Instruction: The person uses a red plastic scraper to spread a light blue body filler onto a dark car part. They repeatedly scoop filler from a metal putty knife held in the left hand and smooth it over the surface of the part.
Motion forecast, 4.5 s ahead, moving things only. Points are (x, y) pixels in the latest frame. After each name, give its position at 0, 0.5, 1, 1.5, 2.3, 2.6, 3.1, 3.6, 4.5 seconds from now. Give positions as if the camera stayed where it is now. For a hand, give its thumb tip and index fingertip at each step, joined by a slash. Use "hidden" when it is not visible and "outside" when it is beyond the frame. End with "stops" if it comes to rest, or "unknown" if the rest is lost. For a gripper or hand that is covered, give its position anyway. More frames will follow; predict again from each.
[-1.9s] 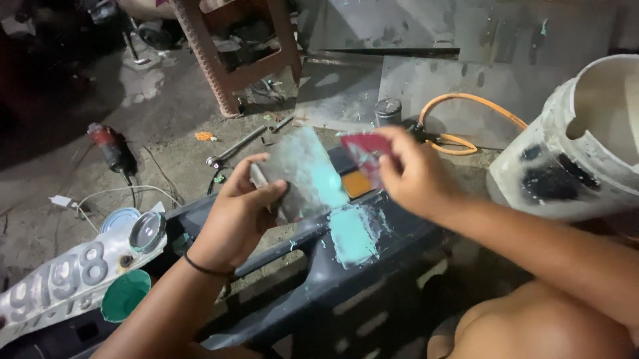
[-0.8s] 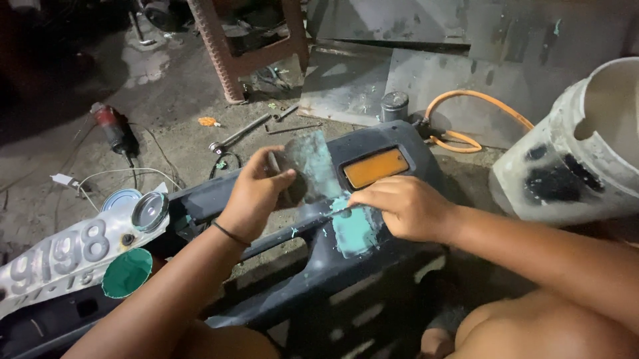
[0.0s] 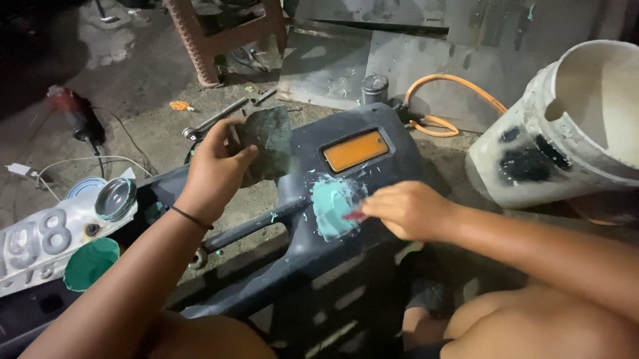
red plastic scraper: (356, 214) (348, 202) (355, 193) (365, 221) (361, 230) (329, 191) (340, 225) (337, 200) (347, 204)
metal putty knife: (265, 145) (270, 144) (271, 144) (276, 148) stops
right hand: (378, 212)/(363, 212) (358, 211)/(343, 207) (381, 196)/(358, 190) (389, 216)/(365, 215) (381, 225)/(365, 227) (354, 192)/(336, 190) (360, 228)/(342, 223) (358, 201)/(340, 200) (364, 208)/(347, 203)

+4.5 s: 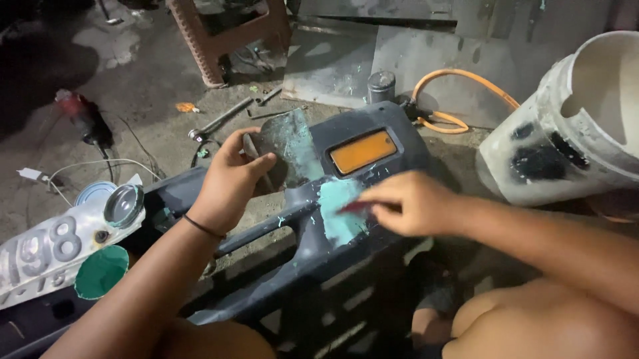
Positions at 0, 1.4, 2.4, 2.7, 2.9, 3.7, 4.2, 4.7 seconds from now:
red plastic scraper: (357, 206) (313, 175) (349, 224) (369, 255) (367, 218) (345, 220) (350, 204) (350, 205)
metal putty knife: (285, 152) (261, 123) (246, 125) (255, 124) (260, 131) (264, 135) stops
left hand: (271, 154)/(264, 131) (244, 143)/(237, 133) (233, 137)/(232, 128) (241, 139)/(239, 133) (250, 141)/(247, 133) (251, 146)/(250, 134) (258, 144)/(257, 133) (256, 144)/(256, 133)
right hand: (376, 211)/(358, 206) (324, 181)/(302, 168) (369, 234)/(352, 224) (390, 260)/(386, 256) (384, 228)/(383, 231) (350, 237)/(340, 226) (366, 213)/(358, 218) (364, 210)/(350, 202)

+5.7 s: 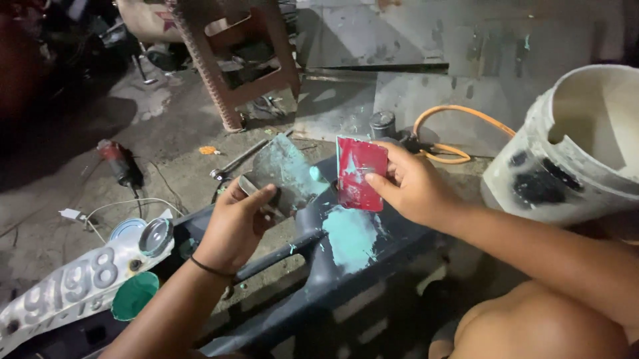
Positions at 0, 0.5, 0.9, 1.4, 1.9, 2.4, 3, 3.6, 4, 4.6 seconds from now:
red plastic scraper: (360, 174) (339, 155) (337, 166) (337, 181) (333, 188) (342, 213) (368, 176) (320, 193) (332, 192) (319, 192)
metal putty knife: (285, 177) (279, 169) (278, 164) (274, 163) (306, 203) (305, 198) (262, 183) (252, 186) (257, 189) (260, 192)
left hand: (276, 186)/(275, 173) (269, 182)/(266, 171) (264, 180)/(260, 170) (259, 175)/(253, 156) (293, 208)/(290, 194) (295, 201)/(292, 188) (253, 190)/(249, 170) (243, 193)/(239, 176) (248, 195)/(248, 181) (251, 198)/(253, 184)
right hand: (369, 181)/(362, 150) (342, 168)/(338, 147) (343, 181)/(342, 161) (340, 187)/(332, 171) (367, 184)/(338, 182) (375, 201)/(341, 210) (372, 171)/(364, 153) (331, 198)/(319, 197) (346, 193)/(329, 193) (336, 185)/(326, 190)

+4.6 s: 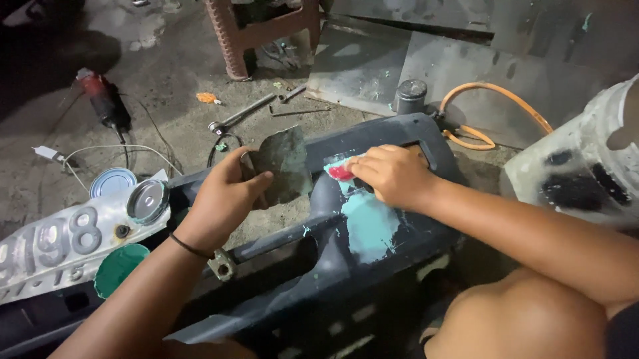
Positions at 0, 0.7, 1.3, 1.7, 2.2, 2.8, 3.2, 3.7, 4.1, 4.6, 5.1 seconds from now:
red plastic scraper: (343, 172) (358, 161) (364, 184) (344, 155) (364, 201) (347, 175) (355, 199) (346, 177) (362, 205) (333, 169) (357, 210)
metal putty knife: (279, 167) (289, 165) (289, 162) (285, 166) (287, 164) (292, 164) (291, 163) (289, 160) (288, 161) (286, 169) (286, 164)
left hand: (268, 173)/(270, 155) (280, 172)/(282, 152) (279, 173)/(282, 154) (273, 173)/(277, 156) (275, 172)/(279, 156) (282, 171)/(286, 155) (279, 171)/(283, 157) (281, 168)/(283, 152) (277, 173)/(281, 153) (275, 176)/(279, 162) (274, 171)/(279, 156)
right hand: (365, 167)/(351, 170) (384, 161)/(363, 159) (386, 179)/(367, 179) (370, 153)/(353, 152) (389, 199)/(375, 203) (371, 170)/(357, 176) (369, 201)/(357, 200) (372, 178)/(356, 182) (385, 209)/(367, 204) (353, 156)/(343, 166) (384, 197)/(367, 205)

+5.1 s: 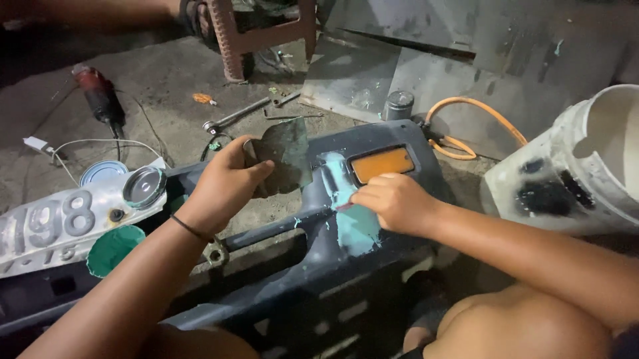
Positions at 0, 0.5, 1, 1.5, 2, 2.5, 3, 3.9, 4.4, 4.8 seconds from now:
red plastic scraper: (345, 206) (337, 167) (337, 162) (340, 184) (336, 161) (355, 167) (336, 158) (334, 160) (347, 195) (338, 168)
right hand: (371, 194)/(355, 202) (354, 172)/(337, 169) (362, 164)/(343, 160) (355, 180)/(349, 185) (359, 163)/(344, 160) (380, 168)/(361, 164) (361, 157)/(345, 160) (357, 157)/(343, 160) (368, 189)/(356, 197) (360, 161)/(344, 167)

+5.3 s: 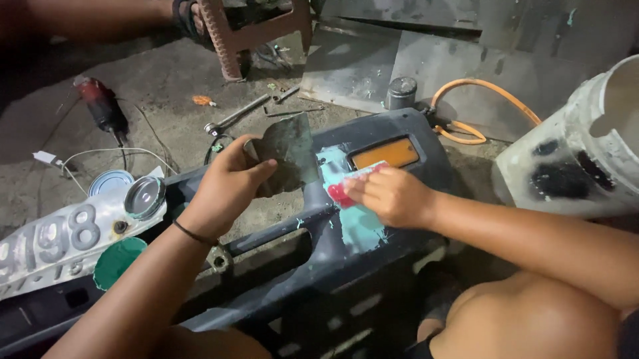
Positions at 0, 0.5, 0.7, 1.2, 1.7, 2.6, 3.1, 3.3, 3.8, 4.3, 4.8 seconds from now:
red plastic scraper: (347, 189) (338, 177) (339, 177) (347, 176) (334, 184) (354, 201) (330, 151) (340, 169) (351, 174) (346, 190) (328, 165)
right hand: (362, 195)/(348, 192) (349, 184)/(336, 179) (341, 186)/(332, 182) (370, 174)/(356, 173) (348, 178)/(340, 182) (369, 208)/(356, 207) (355, 147)/(341, 150) (365, 166)/(350, 170) (380, 172)/(356, 171) (355, 193)/(345, 193) (353, 158)/(339, 160)

